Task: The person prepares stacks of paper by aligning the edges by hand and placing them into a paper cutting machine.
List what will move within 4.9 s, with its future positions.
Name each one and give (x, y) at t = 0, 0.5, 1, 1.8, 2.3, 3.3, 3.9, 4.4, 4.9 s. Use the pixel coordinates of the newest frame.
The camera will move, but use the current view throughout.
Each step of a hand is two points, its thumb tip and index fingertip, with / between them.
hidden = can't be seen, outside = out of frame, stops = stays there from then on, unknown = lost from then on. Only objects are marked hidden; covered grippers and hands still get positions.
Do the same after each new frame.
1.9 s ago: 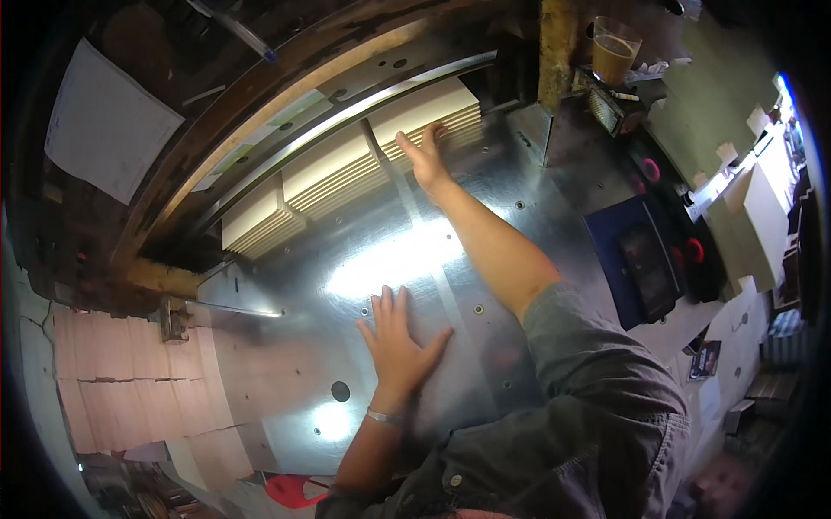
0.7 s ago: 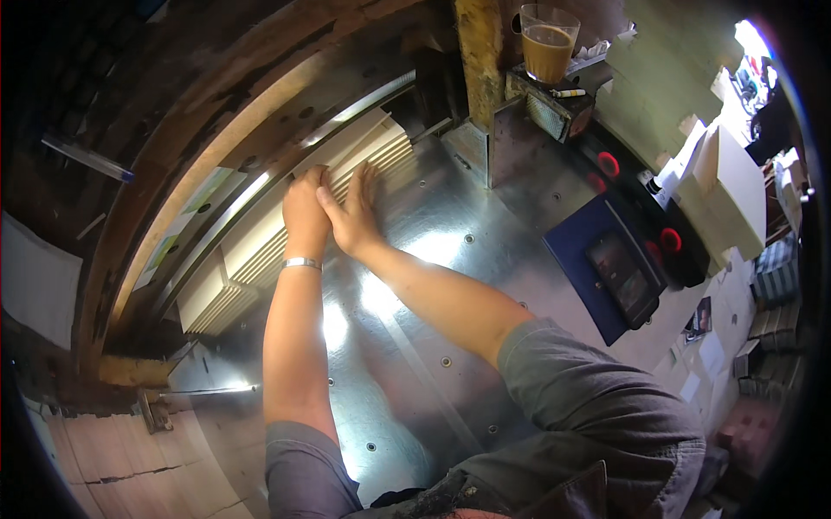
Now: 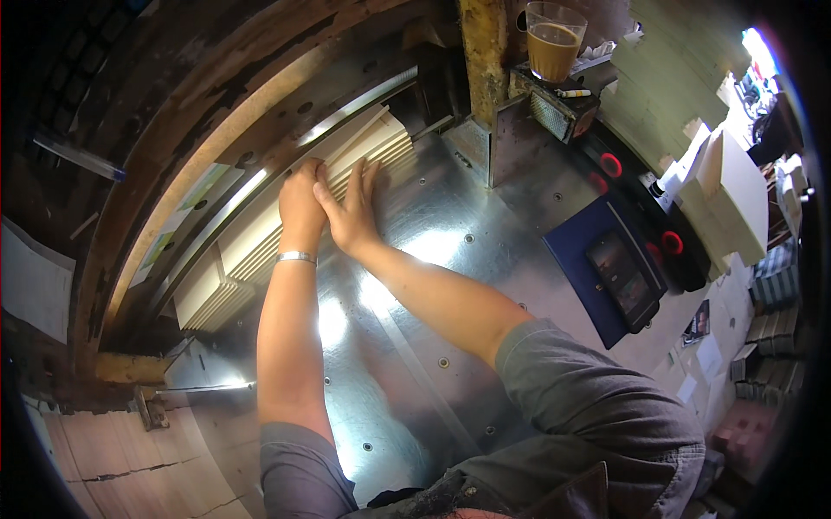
cream paper stack: (366, 147) (368, 146) (368, 145) (368, 144) (365, 144) (354, 157) stops
left hand: (324, 166)/(321, 167) (326, 166)/(324, 167) (324, 166)/(322, 166) (325, 168)/(325, 168) (331, 186)/(322, 168) (288, 222)/(268, 242) stops

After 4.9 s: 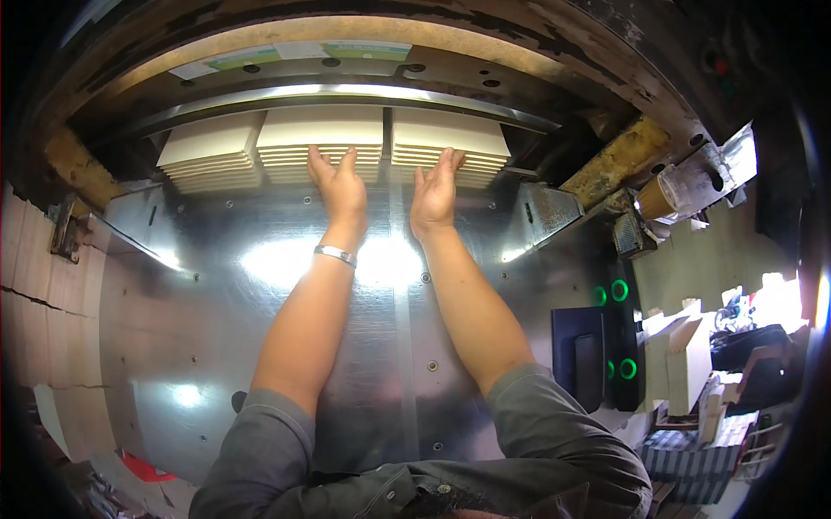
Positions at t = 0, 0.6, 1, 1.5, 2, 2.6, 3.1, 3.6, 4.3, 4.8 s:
cream paper stack: (449, 140) (450, 148) (450, 153) stops
cream paper stack: (321, 138) (321, 149) (321, 150) (324, 155) (326, 152) stops
cream paper stack: (210, 145) (210, 145) (210, 145) (210, 145) (208, 161) stops
left hand: (349, 151)/(312, 148) (352, 152)/(314, 147) (352, 153)/(315, 147) (310, 141)/(276, 152) (201, 152)/(203, 155) (204, 148)/(207, 153) (205, 147)/(206, 154) (211, 149)/(205, 152) (303, 140)/(302, 144) (324, 132)/(311, 131)

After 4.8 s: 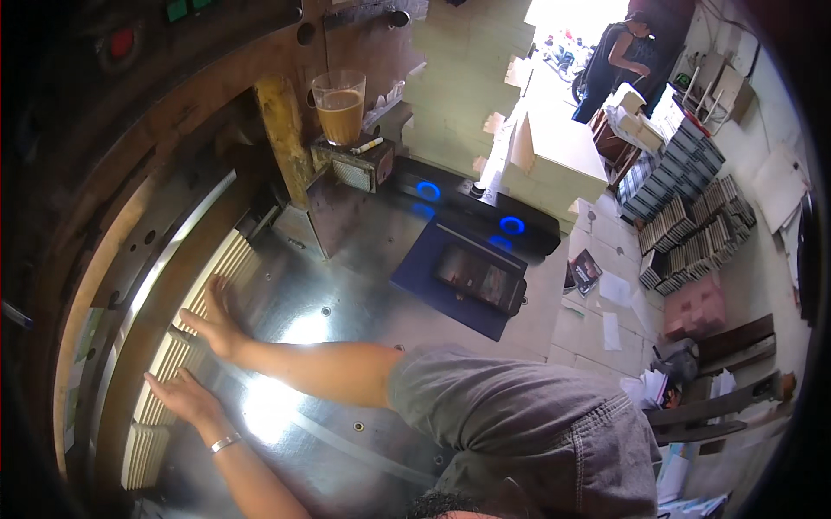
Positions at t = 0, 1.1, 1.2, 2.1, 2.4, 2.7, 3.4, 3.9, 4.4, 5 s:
left hand: (148, 373)/(149, 372) (178, 353)/(160, 384) (177, 355)/(160, 387) (162, 376)/(162, 381) (160, 379)/(161, 379) (159, 379)/(160, 385) (129, 456)/(135, 454) (129, 457)/(135, 450) (126, 461)/(131, 448) (127, 471)/(136, 462)
right hand: (183, 309)/(214, 275) (198, 300)/(220, 266) (197, 302)/(219, 269) (206, 283)/(211, 271) (207, 284)/(217, 271) (214, 279)/(224, 265) (216, 273)/(225, 262) stops

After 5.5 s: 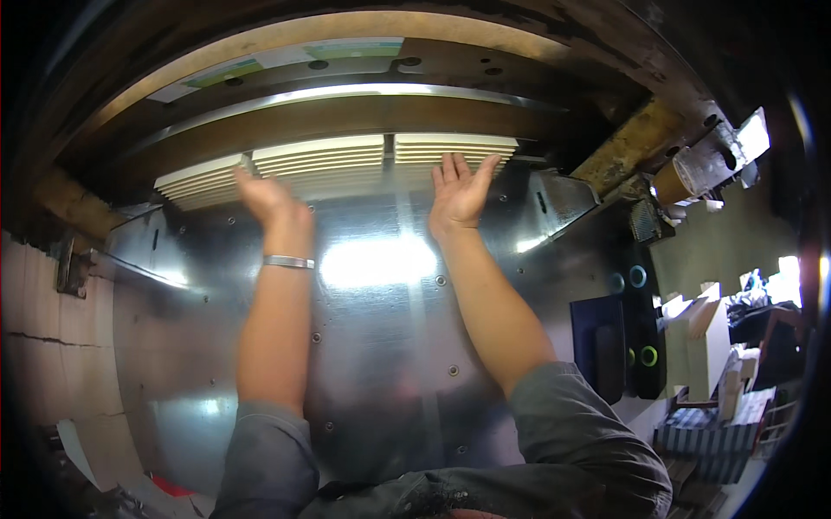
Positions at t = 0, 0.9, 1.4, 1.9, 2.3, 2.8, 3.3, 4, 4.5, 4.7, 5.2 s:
left hand: (237, 170)/(240, 176) (293, 151)/(317, 164) (306, 147)/(339, 144) (301, 141)/(339, 146) (404, 282)/(379, 234) (349, 483)/(316, 441) (250, 489)/(222, 455) (238, 484)/(220, 462) unknown
right hand: (502, 160)/(482, 158) (485, 152)/(483, 150) (474, 149)/(467, 147) (456, 143)/(463, 144) (446, 147)/(465, 140) (424, 363)/(427, 298) (506, 470)/(503, 439) (511, 472)/(501, 444) stops

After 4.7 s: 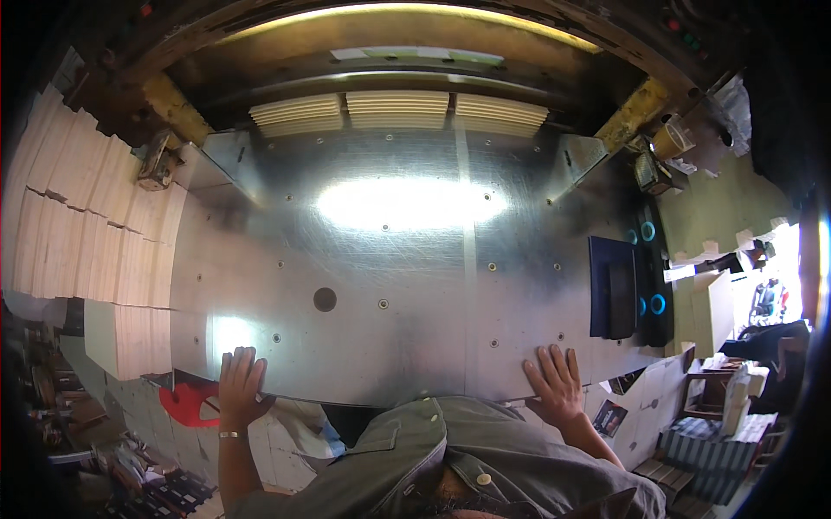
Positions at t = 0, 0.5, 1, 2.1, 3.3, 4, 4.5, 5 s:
bundle of paper offcut strips: hidden (298, 127) (298, 127) (298, 127) (304, 125) (349, 165) (389, 133) (476, 171)
left hand: (267, 392)/(260, 363) (268, 393)/(260, 361) (269, 391)/(259, 360) (269, 390)/(258, 359) (311, 245)/(264, 216) (297, 233)/(264, 213) unknown
right hand: (530, 403)/(525, 365) (531, 401)/(526, 364) (529, 399)/(525, 363) (527, 399)/(525, 365) (315, 159)/(312, 116) (355, 185)/(361, 153) (384, 155)/(393, 111) (463, 192)/(477, 151)

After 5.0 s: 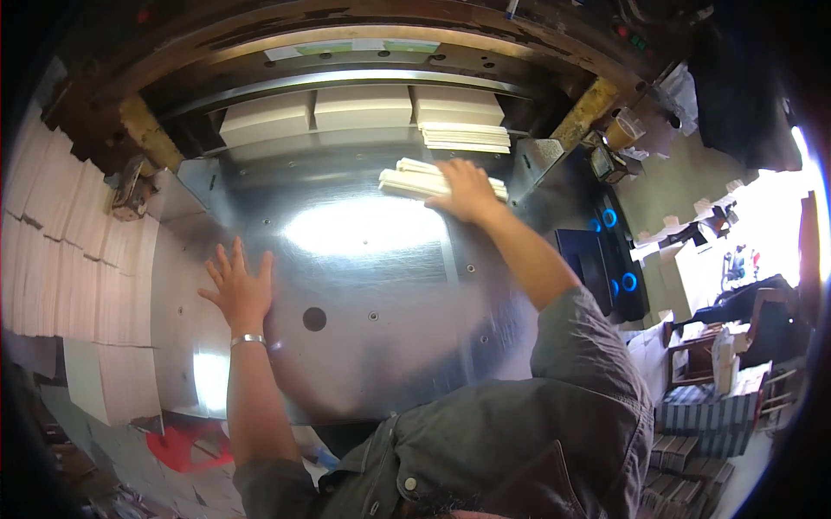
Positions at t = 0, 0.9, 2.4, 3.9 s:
bundle of paper offcut strips: (439, 184) (447, 153) (286, 480) (228, 441)
white woven sack: (289, 456) (289, 456) (289, 456) (294, 411)
right hand: (430, 205)/(439, 164) (452, 177)/(453, 135) (317, 487)/(258, 461) (319, 430)/(269, 379)

